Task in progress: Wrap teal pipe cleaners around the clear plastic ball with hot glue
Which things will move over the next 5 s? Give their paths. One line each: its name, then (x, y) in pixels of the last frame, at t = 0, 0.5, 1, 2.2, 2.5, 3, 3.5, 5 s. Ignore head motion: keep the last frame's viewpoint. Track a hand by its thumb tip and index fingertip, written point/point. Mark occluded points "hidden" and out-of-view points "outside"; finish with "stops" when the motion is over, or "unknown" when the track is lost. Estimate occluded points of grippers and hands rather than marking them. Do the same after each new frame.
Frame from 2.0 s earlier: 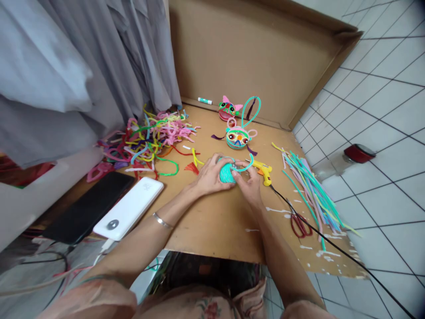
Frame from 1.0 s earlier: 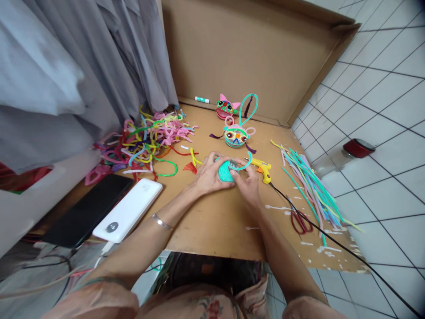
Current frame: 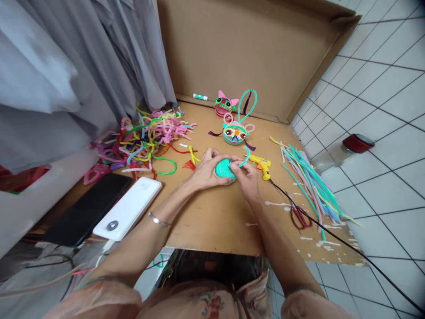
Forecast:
yellow hot glue gun: (262, 164) (262, 164) (262, 164) (257, 153) (251, 152) stops
left hand: (230, 181)/(231, 158) (230, 180)/(230, 159) (228, 178)/(227, 157) (224, 168)/(221, 151) (225, 170)/(223, 153) (225, 173)/(225, 154) (225, 175)/(225, 155) (225, 177)/(226, 156)
right hand: (232, 165)/(231, 166) (233, 156)/(235, 165) (230, 151)/(230, 157) (255, 159)/(262, 158) (250, 160)/(257, 156) stops

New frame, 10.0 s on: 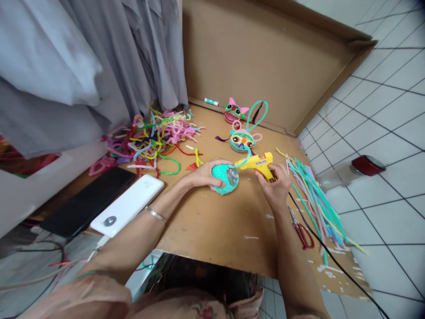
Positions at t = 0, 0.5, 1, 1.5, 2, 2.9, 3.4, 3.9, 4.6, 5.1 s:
yellow hot glue gun: (258, 163) (258, 163) (257, 164) (263, 174) (264, 180) stops
right hand: (257, 171)/(264, 169) (257, 172)/(263, 170) (257, 173)/(263, 169) (262, 177)/(267, 180) (243, 182)/(235, 171) (240, 184)/(229, 183) (241, 185)/(229, 183) (238, 185)/(228, 184) (234, 185)/(228, 189) (235, 186)/(227, 190)

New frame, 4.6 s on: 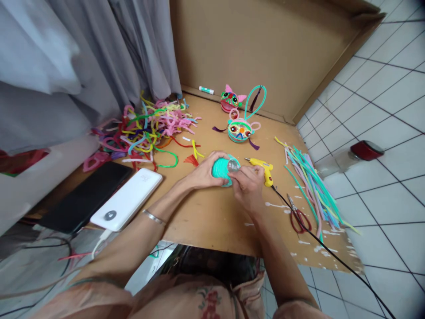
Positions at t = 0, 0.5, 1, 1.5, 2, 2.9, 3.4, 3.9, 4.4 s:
left hand: (226, 182)/(229, 160) (226, 172)/(228, 160) (224, 172)/(227, 160) (222, 172)/(224, 158) (223, 171)/(227, 158) (219, 162)/(222, 154) stops
right hand: (234, 175)/(227, 179) (234, 176)/(226, 180) (253, 169)/(245, 165) (238, 163)/(227, 163) (238, 160)/(231, 158) (232, 166)/(233, 168) (230, 168)/(234, 171) stops

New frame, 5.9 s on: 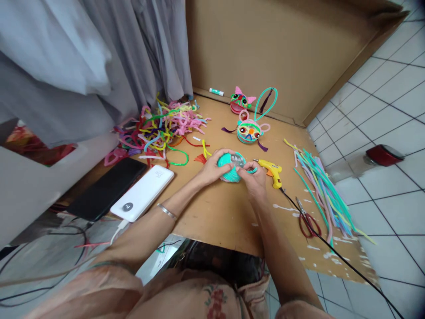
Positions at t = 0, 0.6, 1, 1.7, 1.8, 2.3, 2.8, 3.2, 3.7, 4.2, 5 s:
clear plastic ball wrapped in teal pipe cleaner: (231, 167) (232, 166) (230, 164) (231, 164) (230, 163) (229, 164) (230, 164) (230, 164) (231, 161) (234, 157) (234, 159)
left hand: (231, 167)/(234, 155) (238, 168)/(236, 155) (233, 164)/(231, 152) (231, 160)/(230, 146) (230, 159)/(231, 145) (229, 159)/(232, 150) (229, 158)/(232, 150) (229, 157)/(230, 145) (224, 148)/(222, 150) (228, 153)/(228, 145) (235, 170)/(231, 147)
right hand: (237, 168)/(244, 171) (237, 167)/(245, 170) (236, 173)/(245, 164) (240, 172)/(243, 159) (239, 172)/(242, 157) (239, 173)/(238, 157) (241, 165)/(241, 159) (242, 166)/(244, 159) (245, 166)/(247, 160) (246, 165)/(248, 158) (241, 167)/(247, 159)

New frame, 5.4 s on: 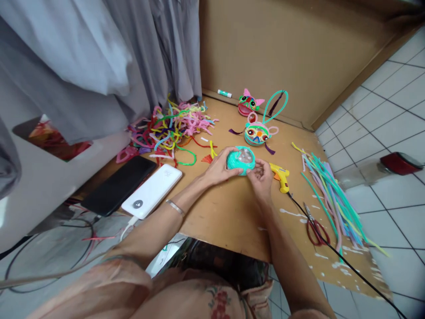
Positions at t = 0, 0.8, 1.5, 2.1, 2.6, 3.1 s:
left hand: (243, 172)/(238, 151) (244, 172)/(235, 144) (243, 174)/(235, 145) (242, 178)/(236, 145) (226, 164)/(227, 145) (229, 160)/(230, 155)
right hand: (247, 170)/(254, 162) (247, 172)/(252, 159) (274, 175)/(282, 171) (281, 174)/(292, 170) (279, 169)/(283, 165) (258, 172)/(256, 165)

